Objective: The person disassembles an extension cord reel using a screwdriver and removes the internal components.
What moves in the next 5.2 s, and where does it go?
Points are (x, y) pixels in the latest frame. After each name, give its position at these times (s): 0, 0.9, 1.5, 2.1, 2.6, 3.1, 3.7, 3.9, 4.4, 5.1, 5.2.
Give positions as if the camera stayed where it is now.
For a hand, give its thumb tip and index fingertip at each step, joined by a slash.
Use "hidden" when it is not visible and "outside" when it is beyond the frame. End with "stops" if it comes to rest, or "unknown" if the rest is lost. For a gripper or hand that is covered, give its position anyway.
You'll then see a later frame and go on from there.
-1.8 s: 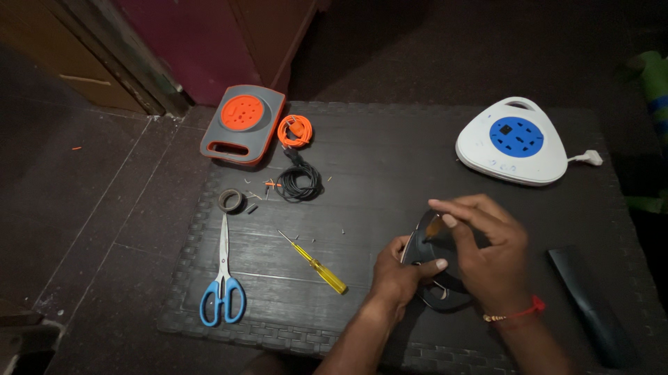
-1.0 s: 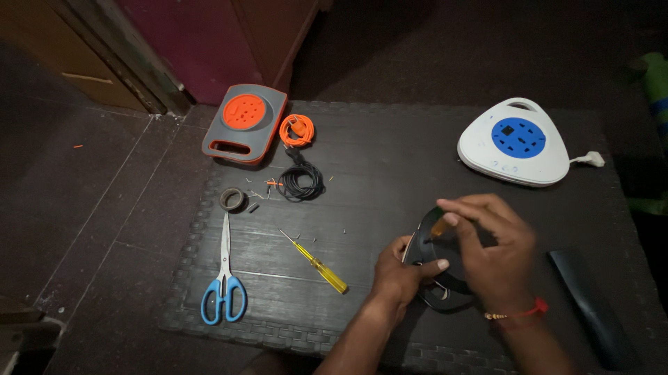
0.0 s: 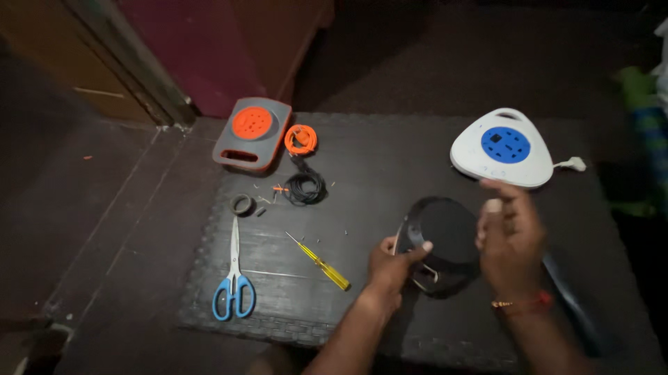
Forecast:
black reel casing with handle: (440, 245) hidden hidden (445, 341) outside outside outside outside (417, 353) outside outside
peach reel cover: (397, 242) (433, 243) (426, 254) (348, 211) (479, 255) (495, 235) (493, 213) stops
amber-handled screwdriver: (459, 260) (505, 317) (450, 334) (471, 333) (490, 332) hidden hidden hidden hidden (474, 258) (480, 268)
round black socket plate: hidden (446, 258) (437, 279) (433, 283) (433, 283) (433, 259) (424, 236) (412, 243) (337, 226) stops
black plastic spool ring: hidden hidden hidden hidden hidden hidden hidden (413, 244) (336, 233) stops
left hand: (429, 246)/(413, 238) (420, 275)/(425, 270) (438, 301)/(436, 292) (358, 241)/(346, 228) (452, 287)/(453, 286) (438, 296)/(428, 236) (428, 239)/(416, 222) (393, 229)/(391, 229) (317, 229)/(314, 219) (389, 252)/(380, 240) (394, 253)/(386, 233)
right hand: (480, 202)/(472, 190) (493, 305)/(489, 285) (451, 274)/(446, 281) (432, 285)/(426, 287) (487, 272)/(484, 279) (504, 274)/(496, 266) (470, 259)/(465, 254) (450, 263)/(456, 258) (432, 260)/(434, 260) (454, 258)/(455, 252) (462, 259)/(458, 257)

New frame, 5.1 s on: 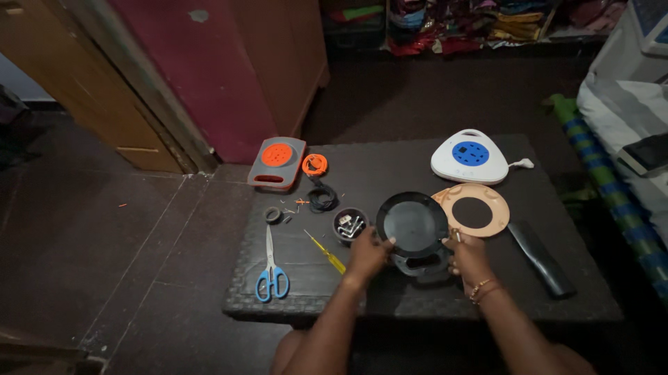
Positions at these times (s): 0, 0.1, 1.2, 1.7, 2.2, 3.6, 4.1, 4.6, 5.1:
black reel casing with handle: (414, 233) (421, 230) (455, 224) (452, 247) (423, 262) (426, 271) stops
amber-handled screwdriver: (458, 240) (463, 245) (486, 282) (501, 290) (461, 255) (409, 236) (436, 227) (453, 236) (447, 234)
round black socket plate: (350, 225) (350, 225) (350, 225) (350, 225) (351, 220) (379, 206) (379, 206) (379, 206) (384, 208)
black plastic spool ring: (350, 229) (350, 229) (350, 229) (350, 229) (352, 223) (358, 215) (413, 212) (414, 253) (414, 253)
left hand: (392, 240)/(385, 233) (396, 240)/(388, 227) (375, 228)/(373, 230) (432, 282)/(413, 248) (362, 242)/(345, 208) (358, 235)/(351, 226) (397, 230)/(396, 218) (391, 228)/(367, 198) (393, 224)/(369, 193)
right hand: (443, 241)/(444, 238) (449, 240)/(445, 239) (469, 242)/(474, 243) (478, 249)/(480, 254) (450, 259)/(453, 269) (400, 233)/(404, 235) (416, 223)/(416, 226) (441, 233)/(445, 241) (436, 236)/(433, 234)

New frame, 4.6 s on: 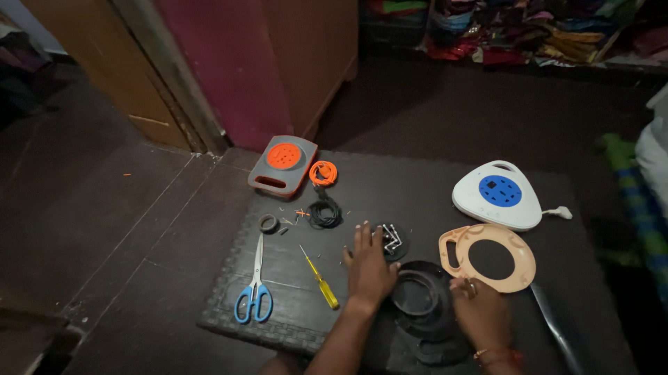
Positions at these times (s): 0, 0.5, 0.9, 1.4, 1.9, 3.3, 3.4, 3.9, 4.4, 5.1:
amber-handled screwdriver: (469, 289) (462, 285) (469, 282) (477, 328) (463, 320) (464, 290) (471, 289) (457, 318) (487, 340) (457, 289)
round black socket plate: (391, 240) (394, 240) (423, 244) (466, 268) (455, 265) (426, 267) (427, 271) (407, 311) (378, 330) (364, 299)
yellow tester screwdriver: (320, 279) (320, 279) (320, 279) (320, 279) (311, 264) hidden hidden (304, 304) stops
left hand: (398, 266)/(377, 227) (401, 261)/(380, 220) (422, 265)/(422, 229) (438, 246)/(432, 233) (364, 263)/(357, 231) (359, 285)/(343, 248) (356, 287)/(337, 247) (395, 324)/(366, 282) (374, 333)/(364, 315) (356, 321)/(347, 281)
right hand: (455, 283)/(458, 291) (449, 285)/(445, 281) (450, 278)/(451, 272) (490, 272)/(488, 276) (479, 267)/(478, 272) (460, 273)/(449, 258) (459, 274)/(451, 258) (436, 320)/(427, 295) (468, 345)/(463, 345) (481, 275)/(462, 280)

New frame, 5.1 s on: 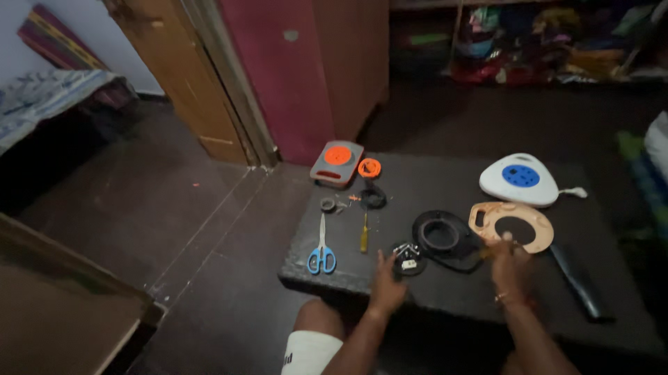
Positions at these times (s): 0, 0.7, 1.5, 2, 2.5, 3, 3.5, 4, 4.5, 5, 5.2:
amber-handled screwdriver: (486, 253) (465, 241) (461, 245) stops
coiled black power cord: (373, 197) (373, 197) (385, 187) (436, 261) (452, 299) (472, 295) (463, 282) (457, 286) (453, 286) (448, 290) (450, 295)
left hand: (403, 282)/(395, 250) (377, 225)/(368, 209) (376, 187)/(376, 183) (412, 268)/(412, 261) (435, 318)/(429, 293) (445, 293)/(444, 291) (439, 285)/(440, 280) (439, 295)/(438, 288) (451, 305)/(446, 295) (446, 296)/(434, 273) (446, 298)/(442, 276)
right hand: (505, 236)/(490, 245) (462, 245)/(461, 237) (475, 236)/(467, 228) (461, 257)/(457, 244) (483, 307)/(456, 297) (487, 295)/(473, 294) (479, 285)/(468, 281) (460, 289)/(457, 275) (469, 287)/(451, 289) (463, 285)/(453, 282) (469, 281)/(453, 289)

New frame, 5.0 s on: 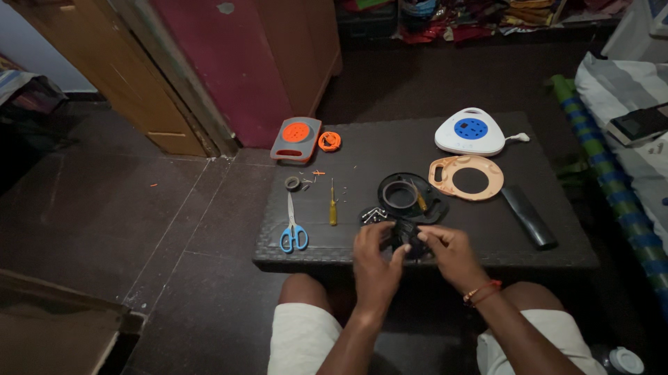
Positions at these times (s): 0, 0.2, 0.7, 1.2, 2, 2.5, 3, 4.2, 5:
coiled black power cord: (408, 240) (411, 244) (409, 252) (406, 256) (402, 257) (399, 251) (402, 242) (402, 244) (400, 252)
left hand: (405, 245)/(392, 225) (406, 248)/(400, 228) (401, 247)/(402, 234) (399, 248)/(398, 237) (397, 252)/(393, 235) (386, 260)/(390, 246) (388, 245)/(386, 228) (391, 255)/(389, 226) (383, 254)/(380, 227)
right hand: (422, 234)/(414, 233) (427, 229)/(413, 239) (429, 233)/(419, 239) (423, 234)/(423, 235) (418, 246)/(415, 247) (410, 260)/(404, 247) (411, 256)/(418, 249) (419, 240)/(417, 224) (421, 256)/(411, 247)

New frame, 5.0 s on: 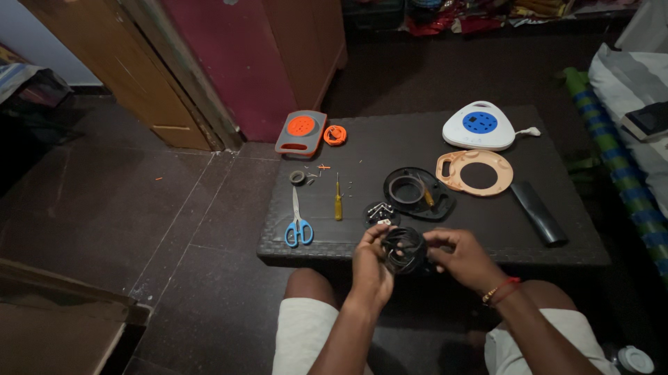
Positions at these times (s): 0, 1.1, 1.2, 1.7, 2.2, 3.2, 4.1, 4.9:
coiled black power cord: (404, 249) (397, 237) (398, 236) (411, 240) (460, 223) (443, 207) (446, 216) (448, 214)
left hand: (387, 250)/(385, 224) (393, 236)/(385, 220) (396, 237)/(387, 221) (415, 241)/(406, 220) (464, 222)/(467, 209) (436, 186)/(437, 193) (431, 213)/(436, 200) (439, 207)/(445, 212)
right hand: (425, 253)/(416, 244) (449, 231)/(448, 212) (444, 234)/(439, 221) (436, 247)/(424, 232) (469, 229)/(463, 222) (488, 199)/(477, 205) (472, 214)/(465, 207) (480, 222)/(469, 217)

